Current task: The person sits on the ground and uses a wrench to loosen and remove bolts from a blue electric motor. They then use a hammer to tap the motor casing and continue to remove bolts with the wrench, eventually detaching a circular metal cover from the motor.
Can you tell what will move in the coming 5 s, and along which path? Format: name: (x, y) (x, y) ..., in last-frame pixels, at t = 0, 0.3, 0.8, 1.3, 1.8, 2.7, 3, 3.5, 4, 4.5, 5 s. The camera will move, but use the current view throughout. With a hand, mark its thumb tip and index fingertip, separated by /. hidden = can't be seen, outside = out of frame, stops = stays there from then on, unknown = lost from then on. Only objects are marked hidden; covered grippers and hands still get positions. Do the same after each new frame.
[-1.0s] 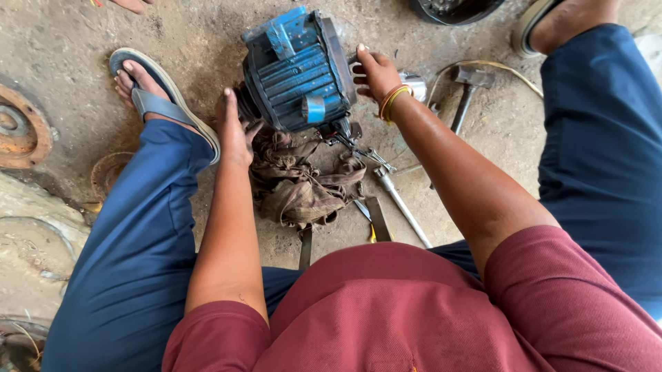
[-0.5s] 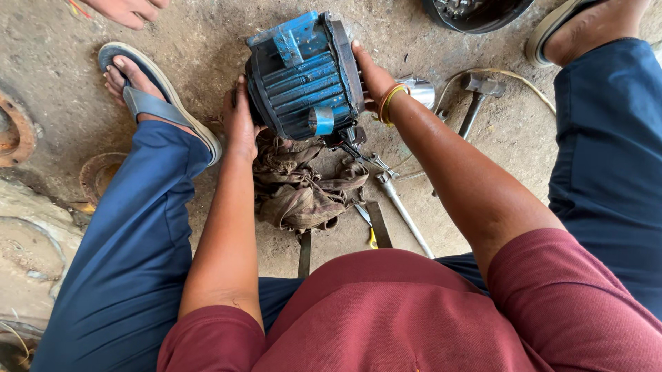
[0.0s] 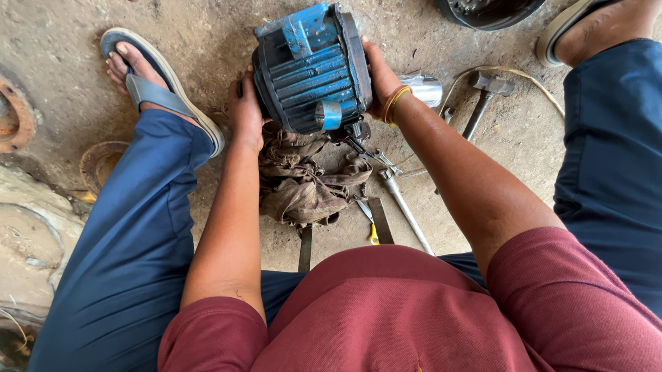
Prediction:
blue electric motor: (310, 70) (314, 71) (350, 118) (334, 61) (303, 17) (295, 13) (293, 28) (323, 100) (329, 100) (336, 105) (315, 76)
left hand: (245, 64)/(251, 67) (246, 64)/(255, 66) (285, 104)/(278, 112) (259, 73)/(259, 77) (227, 26)/(216, 15) (222, 14)/(233, 15) (230, 51)/(247, 51) (352, 146)/(369, 157) (257, 105)/(252, 88) (282, 97)/(275, 83) (263, 85)/(254, 86)
right hand: (362, 29)/(332, 62) (363, 29)/(329, 58) (397, 90)/(354, 114) (462, 56)/(425, 93) (539, 116)/(472, 115) (525, 114)/(475, 109) (556, 105)/(487, 101) (438, 144)/(428, 132) (382, 127)/(383, 125) (375, 122)/(376, 107) (386, 62)/(415, 23)

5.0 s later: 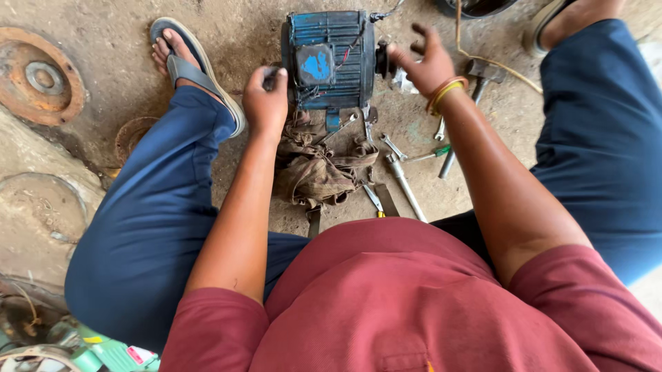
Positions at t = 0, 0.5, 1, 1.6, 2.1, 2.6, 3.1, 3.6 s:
left hand: (284, 65)/(276, 67) (310, 81)/(305, 80) (312, 63)/(313, 78) (322, 83)/(311, 73) (314, 76)/(303, 74) (309, 76)/(302, 71) (311, 80)/(305, 83) (299, 87)/(294, 87)
right hand: (389, 45)/(414, 15) (507, 131)/(482, 110) (473, 116)/(467, 108) (468, 117)/(462, 104) (552, 69)/(519, 66) (518, 74)/(489, 73) (547, 80)/(506, 73) (555, 85)/(518, 81)

